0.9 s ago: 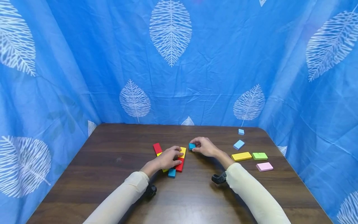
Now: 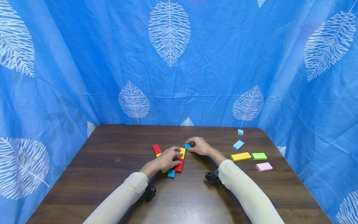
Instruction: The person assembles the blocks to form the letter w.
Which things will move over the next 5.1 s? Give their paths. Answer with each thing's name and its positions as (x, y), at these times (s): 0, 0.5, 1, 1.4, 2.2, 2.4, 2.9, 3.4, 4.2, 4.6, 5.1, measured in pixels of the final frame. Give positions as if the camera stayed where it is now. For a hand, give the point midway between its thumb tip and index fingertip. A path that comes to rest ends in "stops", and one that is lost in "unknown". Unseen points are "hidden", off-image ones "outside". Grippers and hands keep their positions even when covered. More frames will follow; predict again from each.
light blue rectangular block: (238, 145) (238, 145) (238, 145) (238, 145) (238, 145) (238, 145) (238, 145) (238, 145) (234, 144) (222, 146) (211, 151)
right hand: (187, 148) (187, 147) (189, 147) (196, 145) (217, 141) (223, 141) (235, 142) (241, 146) (236, 145) (224, 147) (212, 151)

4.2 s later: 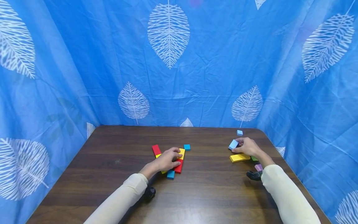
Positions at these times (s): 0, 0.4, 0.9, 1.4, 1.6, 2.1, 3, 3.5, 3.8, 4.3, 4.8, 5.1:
light blue rectangular block: (233, 145) (221, 147) (210, 151) (198, 155) (196, 156) stops
right hand: (235, 146) (223, 147) (212, 152) (199, 156) (197, 157) (194, 156) (194, 155) (196, 154) (202, 152) (214, 150) (227, 149) (235, 149)

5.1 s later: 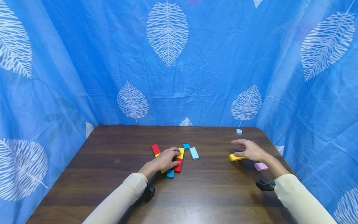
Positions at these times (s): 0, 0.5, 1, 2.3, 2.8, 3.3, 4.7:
lime green block: (257, 156) (257, 156) (257, 156) (252, 150) (241, 148) (228, 150) (204, 164)
right hand: (234, 149) (246, 151) (258, 155) (252, 152) (240, 150) (228, 153) (204, 167)

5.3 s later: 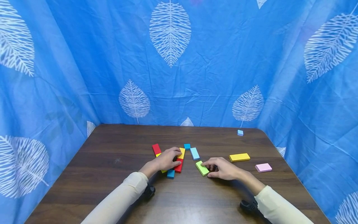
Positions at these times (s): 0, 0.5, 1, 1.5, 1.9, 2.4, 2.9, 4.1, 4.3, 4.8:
left hand: (182, 160) (183, 160) (183, 160) (183, 159) (192, 157) (201, 159) stops
right hand: (205, 171) (202, 170) (201, 168) (202, 167) (209, 163) (226, 155) (242, 153) (244, 137) (244, 135) (241, 135)

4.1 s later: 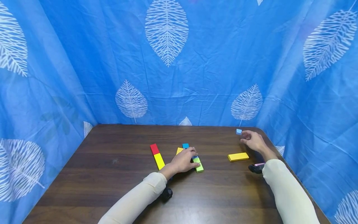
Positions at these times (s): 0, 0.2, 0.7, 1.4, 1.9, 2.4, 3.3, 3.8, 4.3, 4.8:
small light blue square block: (239, 132) (239, 132) (237, 134) (236, 137) (230, 142) (225, 145) (220, 150) (216, 158) (210, 170) (206, 176)
right hand: (243, 136) (243, 135) (240, 135) (239, 139) (233, 143) (227, 146) (223, 152) (218, 160) (213, 172) (208, 179)

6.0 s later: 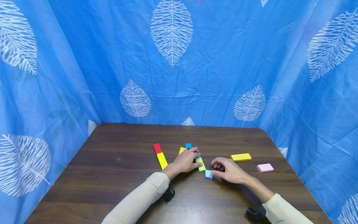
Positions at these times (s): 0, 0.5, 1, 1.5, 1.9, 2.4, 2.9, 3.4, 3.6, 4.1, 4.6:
long yellow block: (241, 157) (241, 157) (241, 157) (241, 157) (241, 157) (238, 157) (227, 160) (217, 162) stops
right hand: (213, 170) (234, 158) (244, 157) (244, 158) (242, 157) (236, 156) (225, 160) (216, 162) stops

